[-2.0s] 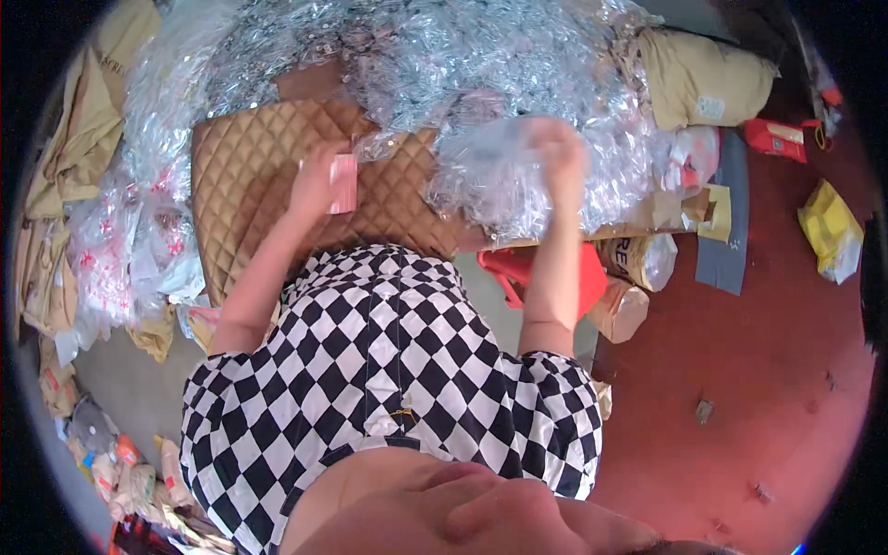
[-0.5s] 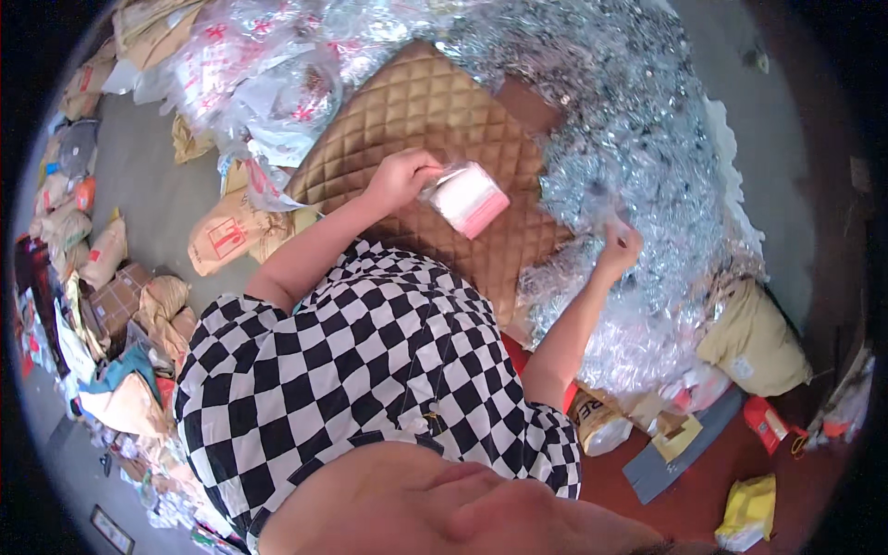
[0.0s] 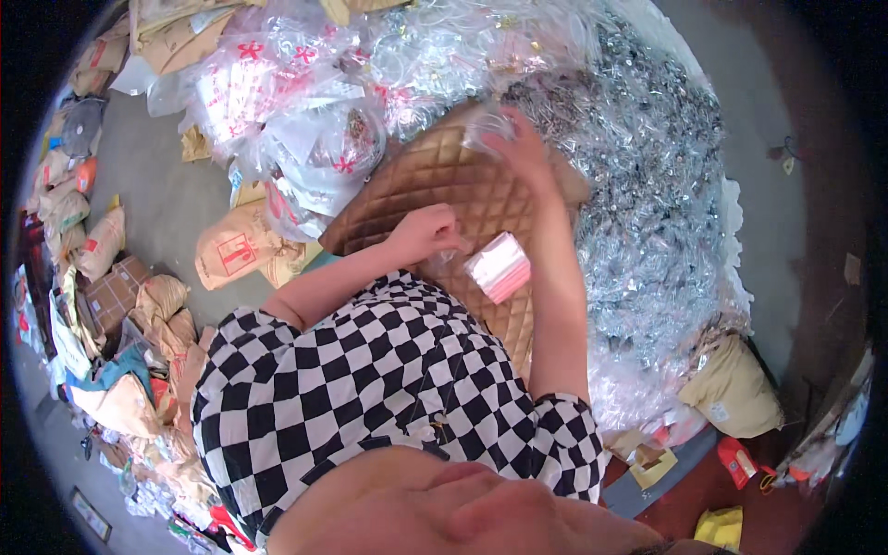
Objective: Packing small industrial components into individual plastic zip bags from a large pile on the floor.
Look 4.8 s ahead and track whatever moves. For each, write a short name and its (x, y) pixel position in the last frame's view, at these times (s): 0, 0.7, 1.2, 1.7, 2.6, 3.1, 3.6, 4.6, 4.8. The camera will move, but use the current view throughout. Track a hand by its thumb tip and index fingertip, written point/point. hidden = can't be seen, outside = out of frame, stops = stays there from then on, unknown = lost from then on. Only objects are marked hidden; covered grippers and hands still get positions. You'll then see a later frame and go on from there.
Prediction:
small clear zip bag: (447, 258) (523, 191) (511, 242) (527, 301) hidden hidden hidden hidden hidden
bunch of small clear component packets: (490, 129) (578, 137) (542, 247) (529, 304) hidden hidden hidden hidden hidden
small clear zip bag: hidden hidden hidden hidden hidden hidden hidden (447, 183) (457, 159)
bunch of small clear component packets: hidden hidden hidden hidden hidden hidden (634, 260) (498, 70) (492, 41)
left hand: (459, 247)/(446, 235) (460, 216)/(489, 189) (494, 266)/(506, 264) (511, 306)/(519, 305) (460, 268)/(461, 259) (476, 269)/(468, 263) (457, 229)/(457, 227) (441, 182)/(444, 171) (421, 177)/(438, 156)
right hand: (492, 133)/(503, 112) (573, 144)/(584, 128) (538, 252)/(538, 238) (525, 321)/(530, 303) (632, 345)/(634, 349) (627, 336)/(630, 337) (640, 255)/(645, 242) (499, 67)/(500, 53) (495, 52)/(495, 35)

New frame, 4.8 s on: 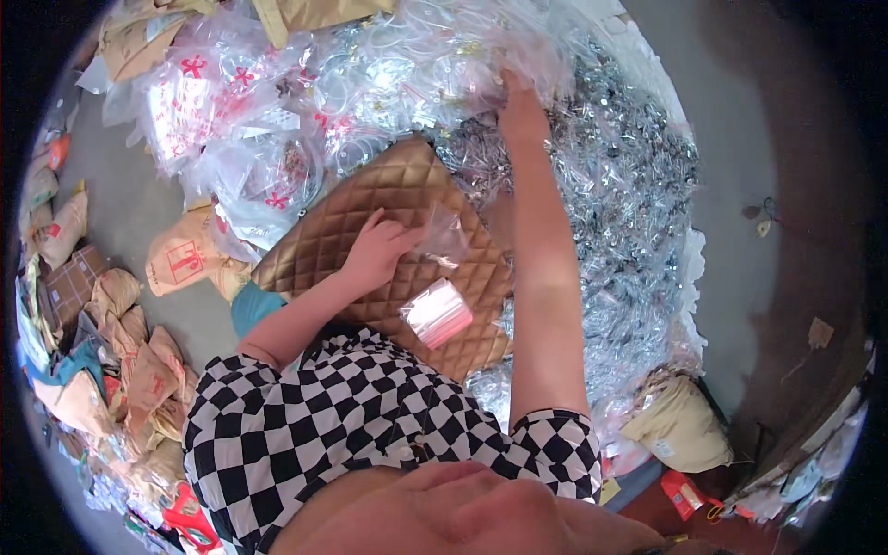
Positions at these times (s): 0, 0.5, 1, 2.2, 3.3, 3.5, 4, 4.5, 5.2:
small clear zip bag: (443, 236) (463, 258) (477, 301) (504, 353) hidden hidden hidden hidden hidden
bunch of small clear component packets: (502, 86) (477, 239) (496, 333) (505, 355) hidden hidden hidden hidden hidden
small clear zip bag: hidden hidden hidden hidden hidden hidden (439, 314) (438, 266) (475, 315)
bunch of small clear component packets: hidden hidden hidden hidden (633, 334) (640, 297) (628, 221) (513, 132) (495, 333)
left hand: (406, 251)/(423, 232) (445, 268)/(459, 264) (447, 296)/(458, 291) (484, 356)/(492, 356) (433, 296)/(436, 290) (433, 291)/(437, 287) (439, 301)/(436, 290) (423, 268)/(434, 262) (459, 324)/(476, 319)
right hand: (503, 100)/(508, 79) (495, 257)/(493, 245) (501, 333)/(502, 320) (505, 377)/(514, 365) (636, 336)/(644, 335) (644, 292)/(646, 286) (622, 227)/(623, 227) (503, 135)/(531, 111) (497, 338)/(501, 317)

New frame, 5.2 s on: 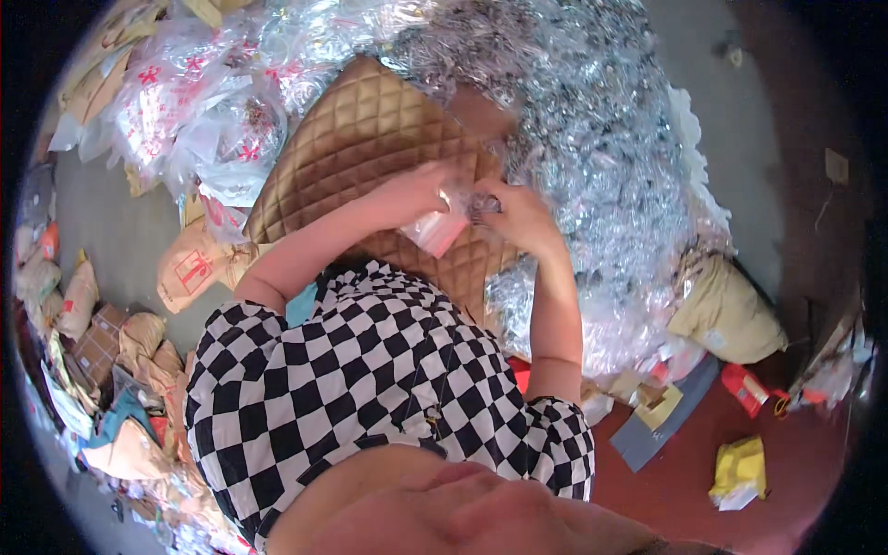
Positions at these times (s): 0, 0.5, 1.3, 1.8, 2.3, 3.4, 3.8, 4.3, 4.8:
small clear zip bag: (455, 194) (488, 239) (511, 244) hidden hidden hidden hidden hidden hidden
bunch of small clear component packets: (483, 207) (490, 241) (512, 246) hidden hidden hidden hidden hidden hidden
small clear zip bag: hidden hidden hidden hidden hidden hidden (431, 204) (456, 163) (481, 178)
bunch of small clear component packets: hidden hidden hidden hidden hidden (543, 72) (592, 98) (479, 12) (513, 184)
left hand: (441, 210)/(458, 199) (463, 255)/(477, 254) (487, 250)/(497, 251) (423, 225)/(443, 201) (414, 205)/(417, 198) (451, 224)/(438, 213) (440, 202)/(430, 194) (420, 198)/(430, 163) (462, 195)/(469, 184)
right hand: (487, 211)/(483, 187) (495, 250)/(492, 231) (517, 266)/(529, 250) (654, 292)/(652, 288) (632, 287)/(636, 290) (533, 90)/(538, 67) (598, 99)/(603, 79) (465, 29)/outside (507, 186)/(512, 161)

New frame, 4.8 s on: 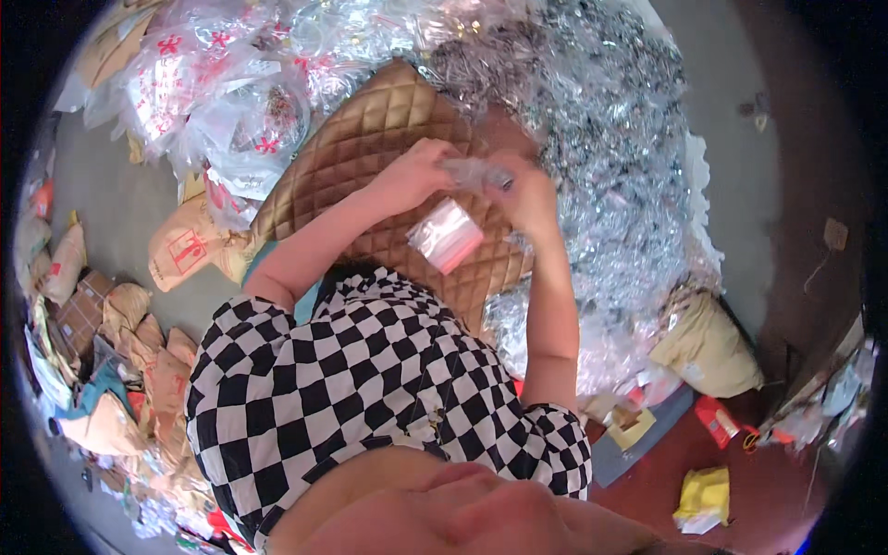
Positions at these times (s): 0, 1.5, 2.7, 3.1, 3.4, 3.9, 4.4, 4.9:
small clear zip bag: hidden hidden (417, 224) (422, 223) (418, 227) (463, 141) (467, 220) (494, 230)
bunch of small clear component packets: hidden (591, 247) (512, 123) (470, 25) (507, 110) (502, 231) (481, 230) (496, 231)
left hand: (445, 189)/(452, 180) (388, 224)/(390, 214) (410, 213)/(415, 208) (421, 213)/(420, 210) (425, 202)/(412, 195) (411, 179)/(439, 158) (444, 238)/(449, 233) (463, 255)/(470, 251)
right hand: (490, 180)/(496, 157) (591, 250)/(616, 244) (535, 102)/(525, 89) (468, 39)/(487, 24) (511, 105)/(513, 100) (507, 240)/(508, 235) (487, 233)/(491, 222) (492, 221)/(503, 206)

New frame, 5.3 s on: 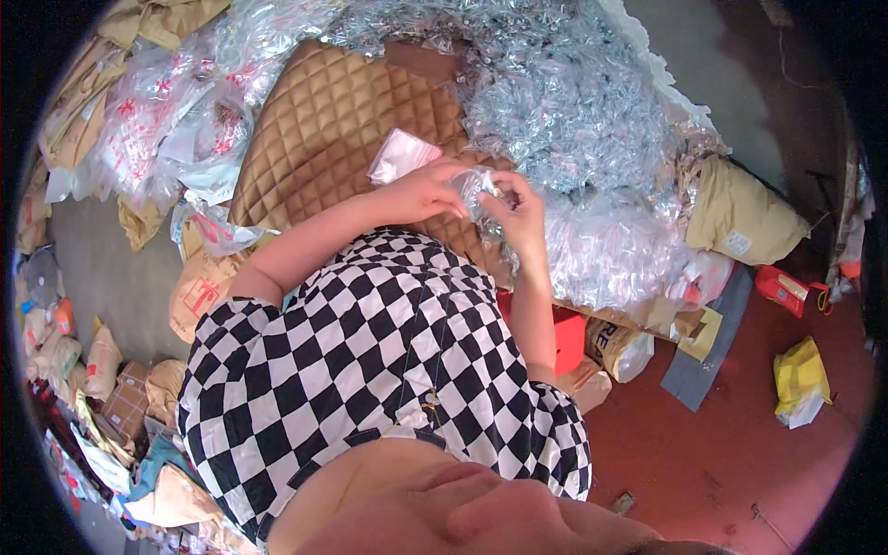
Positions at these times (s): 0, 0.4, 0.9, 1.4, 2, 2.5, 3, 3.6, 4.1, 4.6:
small clear zip bag: hidden hidden hidden hidden hidden (392, 216) (383, 194) (382, 92) (456, 187) (458, 209)
bunch of small clear component packets: hidden hidden hidden hidden (528, 66) (401, 55) (364, 37) (467, 114) (467, 184) (460, 211)
left hand: (455, 218)/(462, 210) (453, 216)/(459, 209) (459, 206)/(464, 202) (396, 204)/(410, 170) (393, 213)/(402, 204) (392, 201)/(397, 197) (380, 179)/(371, 174) (353, 141)/(366, 112) (441, 210)/(453, 205) (440, 224)/(451, 224)
right hand: (480, 199)/(488, 177) (490, 183)/(490, 173) (479, 214)/(483, 199) (634, 241)/(646, 239) (540, 63)/(538, 55) (407, 66)/(413, 45) (358, 44)/(370, 27) (481, 118)/(481, 109) (457, 183)/(457, 168) (463, 225)/(464, 203)

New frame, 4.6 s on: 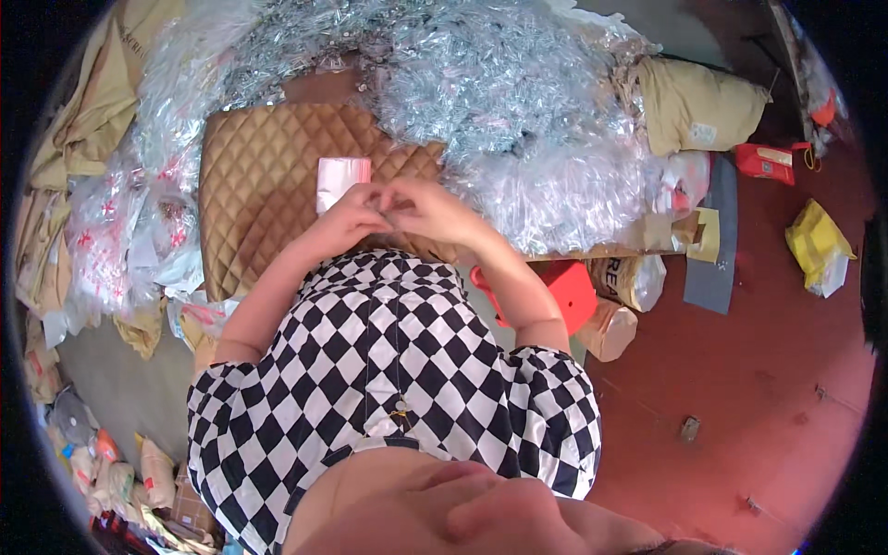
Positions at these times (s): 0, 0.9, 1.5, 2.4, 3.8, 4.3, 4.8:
small clear zip bag: hidden hidden hidden (305, 224) (369, 200) (391, 207) hidden
bunch of small clear component packets: hidden (502, 128) (312, 99) (217, 125) (381, 199) (395, 208) hidden
left hand: (377, 232)/(386, 228) (336, 232)/(336, 224) (341, 226)/(347, 219) (299, 211)/(301, 216) (353, 241)/(359, 233) (378, 232)/(385, 224) (360, 213)/(363, 181)
right hand: (388, 226)/(383, 204) (493, 129)/(515, 115) (303, 103)/(310, 83) (221, 137)/(222, 103) (386, 199)/(365, 181) (403, 228)/(390, 197) (547, 188)/(552, 179)

